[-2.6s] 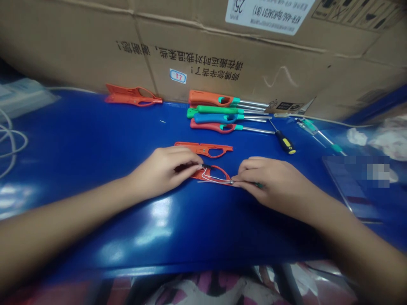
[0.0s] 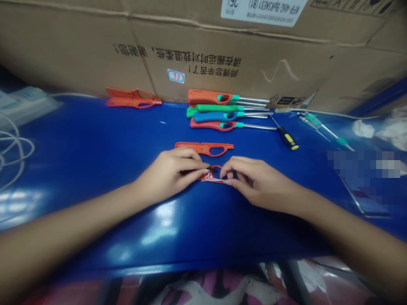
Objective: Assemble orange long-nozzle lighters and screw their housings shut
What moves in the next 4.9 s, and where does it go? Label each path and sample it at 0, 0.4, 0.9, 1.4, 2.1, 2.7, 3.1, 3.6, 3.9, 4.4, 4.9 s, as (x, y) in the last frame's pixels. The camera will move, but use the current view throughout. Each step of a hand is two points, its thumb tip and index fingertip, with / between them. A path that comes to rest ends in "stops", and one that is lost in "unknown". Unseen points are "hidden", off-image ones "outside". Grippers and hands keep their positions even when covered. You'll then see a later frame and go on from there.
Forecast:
open orange lighter housing with metal nozzle: (210, 175) (210, 174) (205, 176) (212, 175) (201, 179) (207, 175) (209, 176) (210, 176) (212, 176) (215, 175) (215, 175)
left hand: (206, 173)/(211, 170) (202, 178)/(209, 171) (201, 179)/(219, 167) (200, 182)/(218, 173) (197, 182)/(215, 173) (200, 182)/(208, 178) (203, 181)/(214, 176) (202, 181)/(213, 176) (201, 182)/(218, 177) (201, 182)/(216, 181) (202, 182)/(216, 181)
right hand: (229, 179)/(223, 181) (233, 182)/(213, 180) (227, 188)/(207, 181) (227, 194)/(203, 185) (225, 196)/(204, 185) (224, 189)/(208, 180) (222, 186)/(213, 184) (229, 181)/(230, 180) (232, 185)/(235, 184) (226, 180)/(226, 183) (230, 180)/(227, 184)

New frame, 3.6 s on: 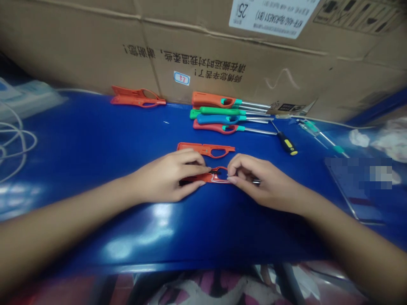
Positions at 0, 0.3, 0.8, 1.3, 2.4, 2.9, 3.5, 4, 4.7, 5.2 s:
left hand: (203, 181)/(214, 177) (203, 182)/(219, 178) (202, 182)/(217, 181) (203, 182)/(217, 182) (204, 182)/(218, 182) (205, 183)/(219, 180) (205, 182)/(220, 181) stops

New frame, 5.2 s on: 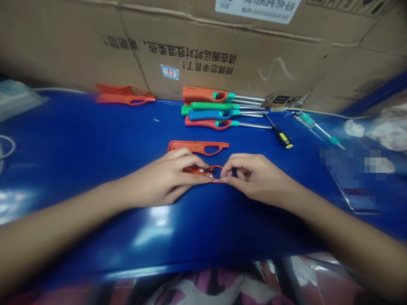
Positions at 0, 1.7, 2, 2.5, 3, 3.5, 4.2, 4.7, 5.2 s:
open orange lighter housing with metal nozzle: (207, 174) (211, 178) (209, 179) (211, 180) (210, 184) stops
clear lighter gas tank: (301, 121) (301, 121) (309, 121) (300, 125) (225, 160) (204, 173) (196, 178) (196, 181) (196, 183)
left hand: (195, 182)/(216, 181) (197, 186)/(210, 172) (189, 183)/(206, 174) (191, 185)/(208, 176) (217, 181)/(227, 158) (196, 176)/(211, 162) (200, 186)/(208, 177) (201, 188)/(210, 176) (202, 189)/(210, 177)

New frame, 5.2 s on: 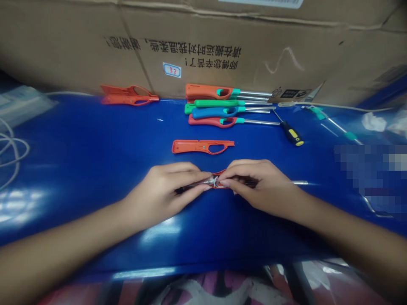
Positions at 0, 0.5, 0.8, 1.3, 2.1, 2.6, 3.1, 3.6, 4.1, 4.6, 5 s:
right hand: (223, 182)/(218, 187) (224, 181)/(219, 188) (224, 182)/(218, 190) (223, 185)/(220, 188) (221, 182)/(220, 189) (223, 178)/(222, 183) (222, 177)/(221, 184) (223, 179)/(222, 187) (222, 175)/(222, 182) (222, 178)/(220, 186) (231, 178)/(221, 181)

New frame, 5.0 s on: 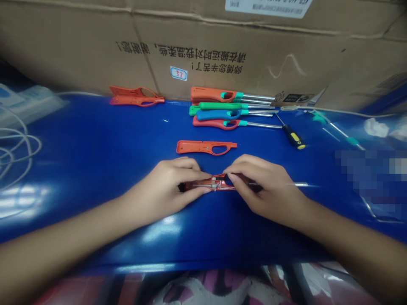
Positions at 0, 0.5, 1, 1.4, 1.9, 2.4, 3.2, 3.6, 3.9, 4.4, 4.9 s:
teal plastic trigger: hidden hidden hidden hidden hidden hidden hidden (263, 126) (238, 157) (231, 177) (225, 176)
left hand: (210, 188)/(217, 181) (205, 187)/(209, 186) (203, 190)/(209, 187) (205, 189)/(211, 184) (202, 186)/(208, 186) (196, 185)/(201, 183) (205, 187)/(217, 181) (207, 187)/(220, 176) (208, 189)/(219, 175) (208, 186)/(216, 177) (205, 186)/(216, 178)
right hand: (233, 178)/(224, 180) (229, 184)/(220, 180) (227, 186)/(221, 185) (227, 187)/(223, 188) (230, 186)/(226, 186) (247, 164)/(245, 164) (302, 114)/(306, 111) (263, 127)/(260, 124) (232, 163)/(236, 154) (231, 177)/(233, 176) (238, 177)/(234, 181)

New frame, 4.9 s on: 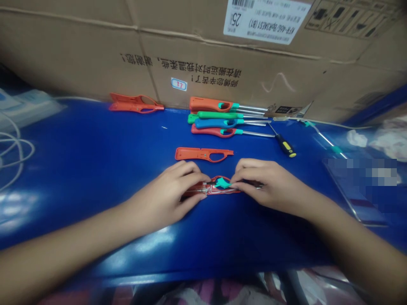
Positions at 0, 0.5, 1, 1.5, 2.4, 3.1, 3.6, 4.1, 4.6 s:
left hand: (204, 193)/(214, 185) (205, 194)/(214, 184) (205, 196)/(213, 184) (204, 196)/(213, 184) (203, 194)/(214, 183) (206, 199)/(214, 192) (205, 198)/(220, 189) stops
right hand: (235, 184)/(231, 188) (243, 185)/(236, 189) (236, 187)/(231, 191) (233, 186)/(229, 191) (235, 190)/(229, 194) (232, 196)/(229, 193) (231, 190)/(227, 195) (236, 194)/(228, 196) (235, 196)/(227, 195)

